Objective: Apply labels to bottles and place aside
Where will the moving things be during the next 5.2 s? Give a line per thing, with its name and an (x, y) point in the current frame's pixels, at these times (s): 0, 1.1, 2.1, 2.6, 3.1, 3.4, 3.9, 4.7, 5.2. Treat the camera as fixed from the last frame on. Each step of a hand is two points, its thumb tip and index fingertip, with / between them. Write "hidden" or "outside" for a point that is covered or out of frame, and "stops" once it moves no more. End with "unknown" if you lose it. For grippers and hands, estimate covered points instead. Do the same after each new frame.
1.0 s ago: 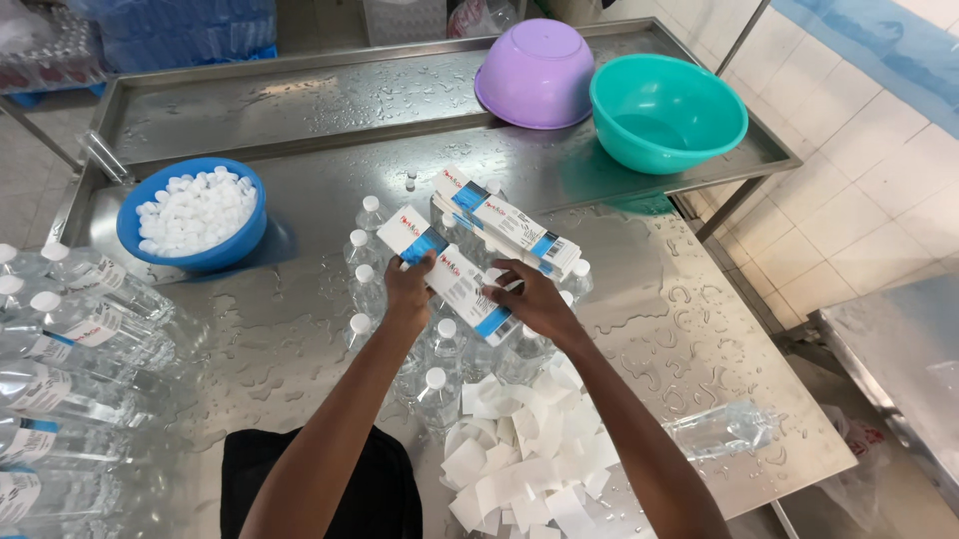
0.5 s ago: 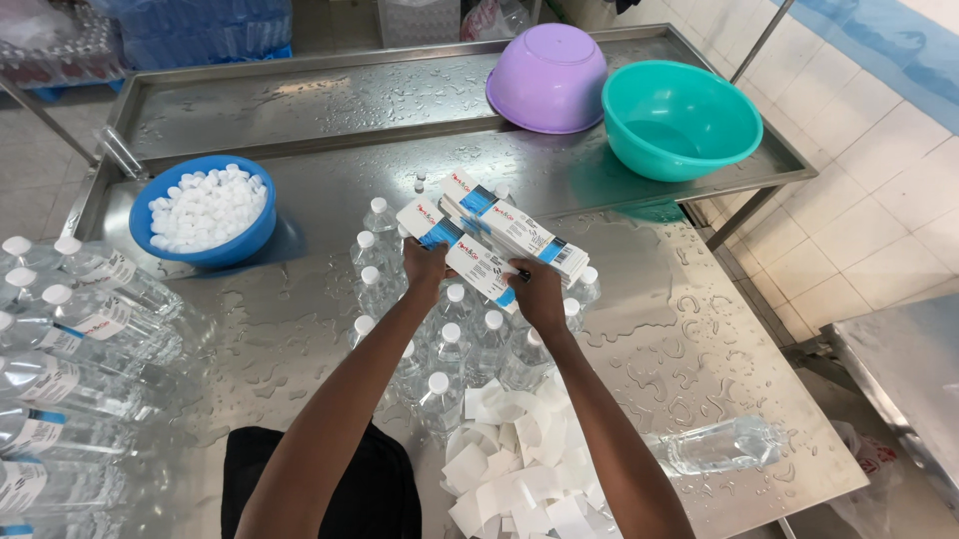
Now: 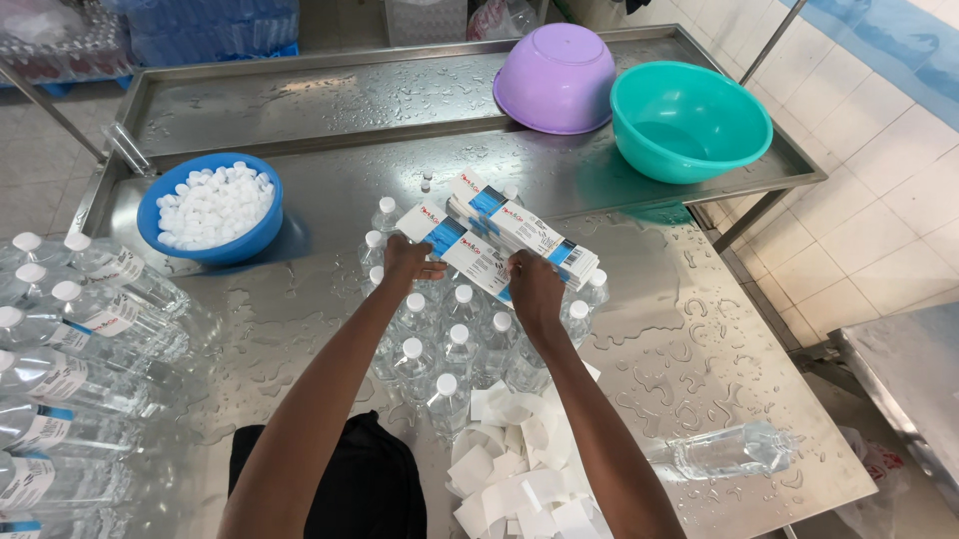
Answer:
single white-backed label: hidden hidden (479, 334) (373, 463) outside outside outside outside outside
clear bottle with white cap: (448, 409) (448, 409) (410, 444) outside outside outside stops
left hand: (433, 247)/(414, 244) (459, 263)/(450, 263) (440, 451)/(396, 411) (293, 471)/(280, 465) (319, 475)/(291, 456) outside/(269, 520) outside outside outside
right hand: (516, 270)/(512, 265) (499, 293)/(500, 268) (506, 384)/(511, 357) (401, 491)/(406, 444) outside/(323, 499) outside/(279, 509) outside outside (511, 487)/(503, 493)

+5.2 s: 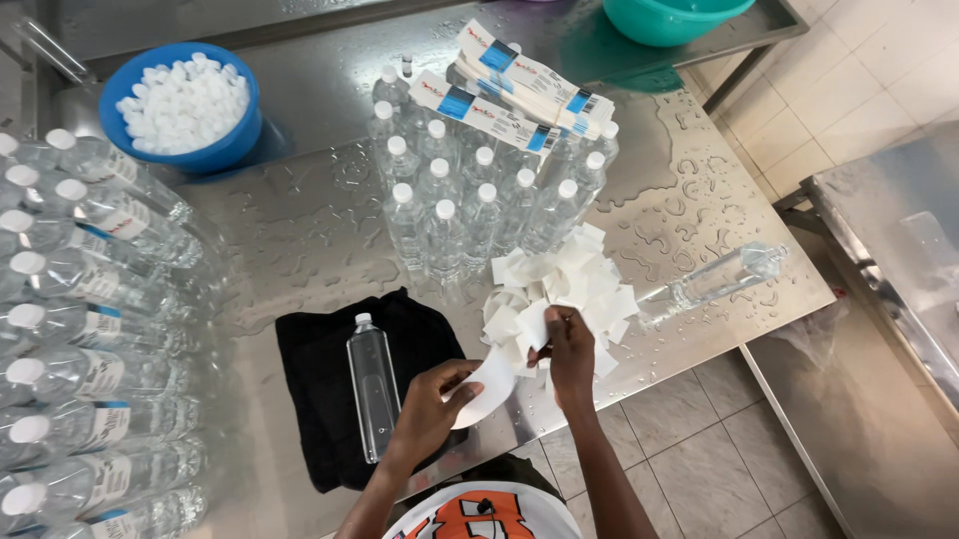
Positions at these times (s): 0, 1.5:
left hand: (480, 384)/(485, 365) (496, 378)/(505, 368)
right hand: (550, 312)/(542, 320) (505, 376)/(499, 374)

